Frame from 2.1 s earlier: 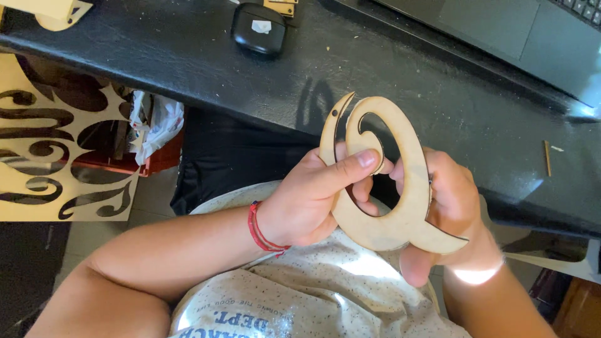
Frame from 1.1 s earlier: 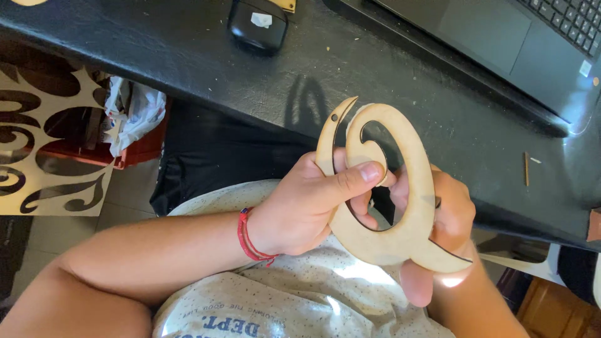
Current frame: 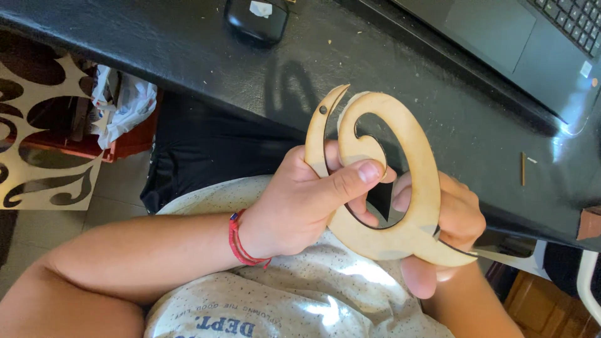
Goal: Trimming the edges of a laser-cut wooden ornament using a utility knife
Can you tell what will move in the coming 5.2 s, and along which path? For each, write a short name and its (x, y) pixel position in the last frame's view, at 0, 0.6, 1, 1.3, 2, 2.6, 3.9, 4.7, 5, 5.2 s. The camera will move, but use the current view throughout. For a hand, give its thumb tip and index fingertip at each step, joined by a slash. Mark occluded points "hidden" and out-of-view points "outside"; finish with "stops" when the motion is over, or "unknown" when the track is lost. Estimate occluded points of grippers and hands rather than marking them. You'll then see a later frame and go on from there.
wooden letter Q ornament: (377, 177) (370, 173) (365, 164) (369, 158) (391, 164) (399, 167) (375, 144) (389, 172) stops
yellow utility knife: hidden (470, 239) (468, 223) (469, 230) (413, 241) (415, 254) (439, 238) (419, 277) (416, 280) (421, 284)
left hand: (374, 170)/(375, 192) (372, 167)/(379, 175) (369, 172)/(381, 166) (393, 228)/(409, 212) (368, 239)/(360, 237) (370, 246)/(361, 242) (362, 238)/(350, 236) (370, 262)/(357, 251) (369, 261)/(354, 254) (366, 258)/(352, 249)
right hand: (425, 288)/(404, 209) (460, 273)/(426, 209) (400, 238)/(433, 202) (404, 244)/(437, 201) (427, 300)/(378, 243) (432, 285)/(396, 253) (434, 249)/(410, 232) (431, 306)/(426, 261) (426, 306)/(434, 263) (429, 313)/(441, 268)

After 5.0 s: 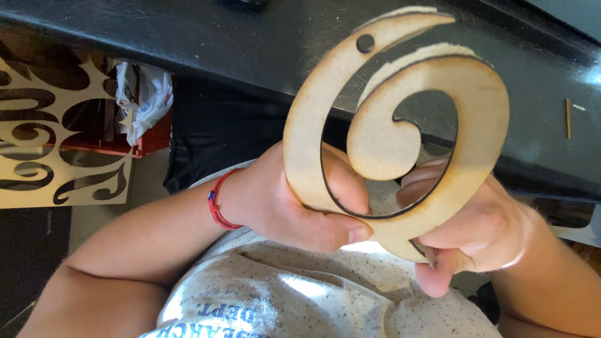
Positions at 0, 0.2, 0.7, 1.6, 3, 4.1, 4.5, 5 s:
wooden letter Q ornament: (394, 133) (391, 130) (342, 101) (381, 200) (373, 264) (367, 281) (370, 278) (371, 271)
yellow utility knife: (427, 253) (434, 257) (495, 215) (561, 200) (421, 209) hidden hidden hidden
left hand: (370, 233)/(355, 227) (366, 230)/(352, 221) (372, 216)/(340, 217) (353, 273)/(397, 201) (388, 234)/(360, 226) (381, 255)/(347, 243) (384, 250)/(351, 240) (384, 239)/(350, 234)
right hand: (436, 280)/(452, 234) (440, 288)/(459, 239) (516, 269)/(444, 198) (508, 236)/(477, 199) (459, 317)/(406, 189) (429, 284)/(396, 226) (425, 276)/(393, 224) (419, 258)/(394, 218)

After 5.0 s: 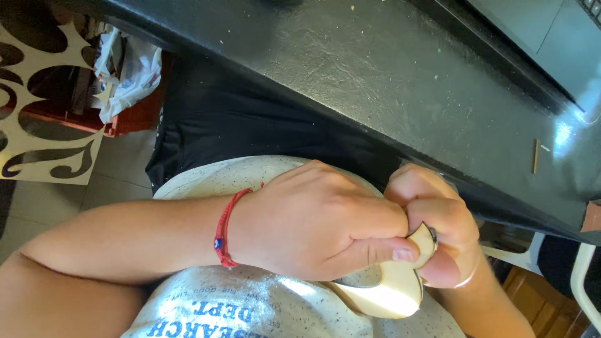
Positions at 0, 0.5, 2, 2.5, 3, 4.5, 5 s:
wooden letter Q ornament: (390, 276) (393, 275) (384, 264) (390, 258) (400, 260) (397, 281) (395, 278)
yellow utility knife: hidden hidden (434, 236) (446, 218) (456, 203) (450, 244) (473, 234)
left hand: (408, 247)/(367, 239) (409, 245)/(364, 236) (403, 238)/(364, 230) (404, 223)/(368, 220) (421, 203)/(401, 224) (415, 249)/(402, 248) (414, 242)/(394, 241)
right hand: (438, 268)/(402, 228) (440, 266)/(414, 233) (422, 273)/(409, 226) (468, 284)/(416, 217) (455, 214)/(446, 185) (409, 251)/(425, 207) (461, 251)/(452, 218)

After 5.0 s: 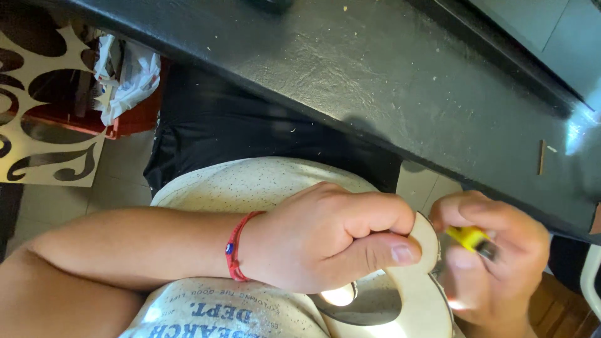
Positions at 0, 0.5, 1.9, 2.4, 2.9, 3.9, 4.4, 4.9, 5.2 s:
wooden letter Q ornament: (390, 286) (393, 287) (392, 294) (392, 297) (444, 274) (421, 117) (416, 125) stops
yellow utility knife: (470, 239) (438, 248) (471, 254) (449, 218) (515, 252) (448, 202) (449, 184) (447, 186) (444, 188)
left hand: (408, 251)/(389, 248) (414, 248)/(391, 254) (414, 255)/(392, 258) (413, 259)/(381, 260) (416, 253)/(445, 242) (409, 154)/(441, 154) (418, 178)/(447, 170) (425, 180)/(449, 170) (424, 183)/(447, 171)
right hand: (457, 257)/(449, 223) (434, 260)/(434, 222) (456, 288)/(445, 232) (499, 247)/(451, 198) (511, 275)/(474, 204) (440, 208)/(435, 173) (422, 232)/(440, 173) (419, 226)/(441, 182) (418, 225)/(438, 183)

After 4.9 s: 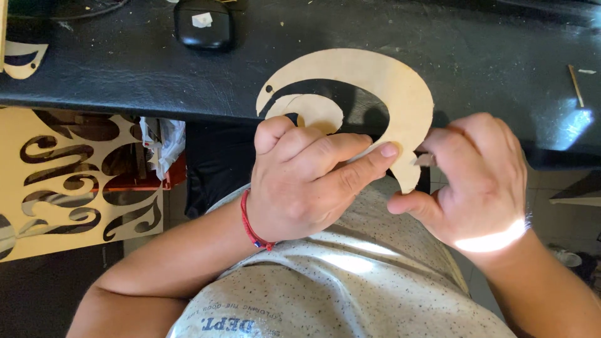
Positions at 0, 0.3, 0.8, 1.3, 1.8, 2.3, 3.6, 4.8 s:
wooden letter Q ornament: (347, 113) (345, 113) (331, 105) (319, 97) (337, 107) (341, 175) (320, 203) (330, 218)
yellow utility knife: (426, 161) (424, 164) (423, 148) (408, 172) (458, 160) (474, 187) (373, 171) hidden
left hand: (373, 165)/(393, 148) (372, 169)/(392, 150) (367, 152)/(385, 134) (357, 134)/(378, 117) (375, 162)/(389, 151) (333, 139)/(337, 157) (295, 171)/(310, 181) (326, 199)/(328, 204)
right hand: (398, 212)/(428, 156) (397, 210)/(425, 158) (392, 193)/(427, 135) (386, 191)/(424, 160) (421, 149)/(417, 175) (507, 196)/(448, 170) (378, 187)/(359, 166) (388, 212)/(380, 197)

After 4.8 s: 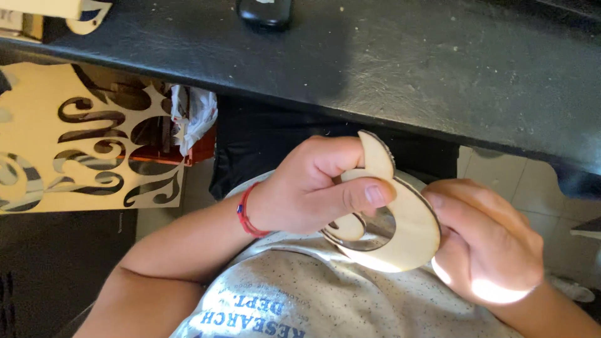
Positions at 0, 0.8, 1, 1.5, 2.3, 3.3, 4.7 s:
wooden letter Q ornament: (383, 211) (393, 225) (395, 228) (400, 230) (402, 237) (408, 240) (407, 244)
left hand: (384, 192)/(379, 198) (393, 221)/(389, 224) (397, 231)/(390, 228) (398, 231)/(386, 227) (401, 242)/(367, 232) (406, 246)/(400, 243) (407, 255)/(363, 237)
right hand: (435, 215)/(429, 199) (415, 232)/(415, 200) (407, 238)/(412, 206) (420, 242)/(426, 212) (407, 242)/(414, 213) (401, 249)/(407, 222) (412, 244)/(414, 211)

